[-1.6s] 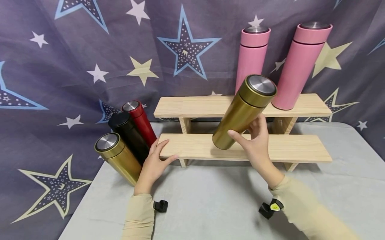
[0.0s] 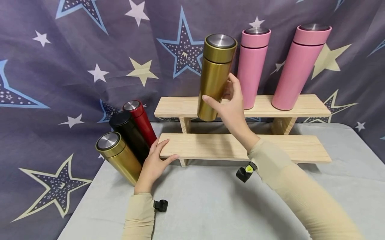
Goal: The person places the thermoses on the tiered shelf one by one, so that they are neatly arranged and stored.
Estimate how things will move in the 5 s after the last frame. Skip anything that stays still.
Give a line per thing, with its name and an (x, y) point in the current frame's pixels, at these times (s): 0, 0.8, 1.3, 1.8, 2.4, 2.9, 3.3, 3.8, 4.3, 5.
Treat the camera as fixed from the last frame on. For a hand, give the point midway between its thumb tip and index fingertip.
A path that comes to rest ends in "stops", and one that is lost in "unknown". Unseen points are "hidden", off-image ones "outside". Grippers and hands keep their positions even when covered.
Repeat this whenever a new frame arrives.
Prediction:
gold thermos: (215, 78) (205, 70) (203, 68) (202, 70) stops
right hand: (210, 84) (201, 74) (200, 72) (199, 73) (198, 74) (203, 78) (214, 88) (234, 101) (251, 120) (285, 135)

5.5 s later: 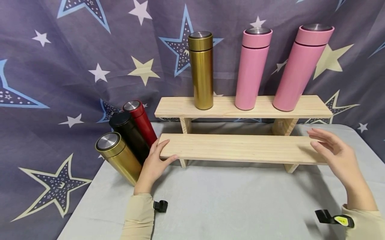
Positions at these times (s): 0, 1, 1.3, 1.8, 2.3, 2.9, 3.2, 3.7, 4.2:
right hand: (306, 135) (314, 143) stops

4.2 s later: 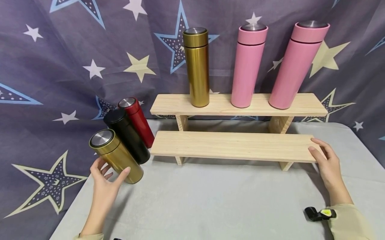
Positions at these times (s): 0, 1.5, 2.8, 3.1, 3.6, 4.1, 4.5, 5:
gold thermos: (117, 157) (117, 157) (129, 153) (140, 152) (165, 149) (185, 147) (199, 146) (214, 145)
left hand: (112, 161) (118, 159) (131, 156) (140, 155) (165, 152) (184, 149) (197, 149) (211, 147)

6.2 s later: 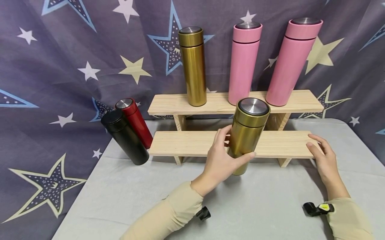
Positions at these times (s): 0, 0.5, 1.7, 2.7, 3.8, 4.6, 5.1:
gold thermos: (247, 136) (250, 136) (280, 128) (285, 116) stops
left hand: (240, 139) (245, 138) (271, 133) (277, 119) (277, 113) (279, 112) (268, 118)

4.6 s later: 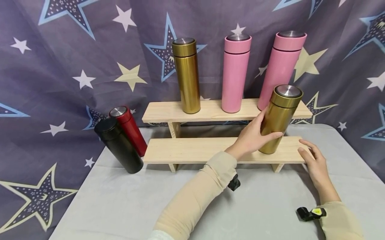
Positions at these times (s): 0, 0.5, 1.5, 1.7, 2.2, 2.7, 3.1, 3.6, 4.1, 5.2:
left hand: (271, 118) (260, 124) (195, 136) (183, 139) (156, 146) (132, 150) (116, 155) (112, 152) (117, 150) (120, 148)

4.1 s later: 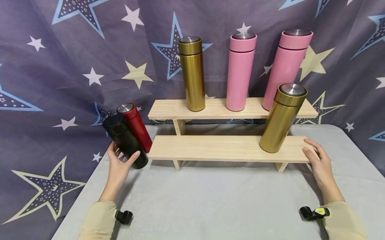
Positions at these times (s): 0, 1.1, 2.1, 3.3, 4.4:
black thermos: (126, 141) (126, 141) (115, 138) (135, 130) (163, 129)
left hand: (123, 145) (126, 144) (119, 143) (139, 137) (164, 135)

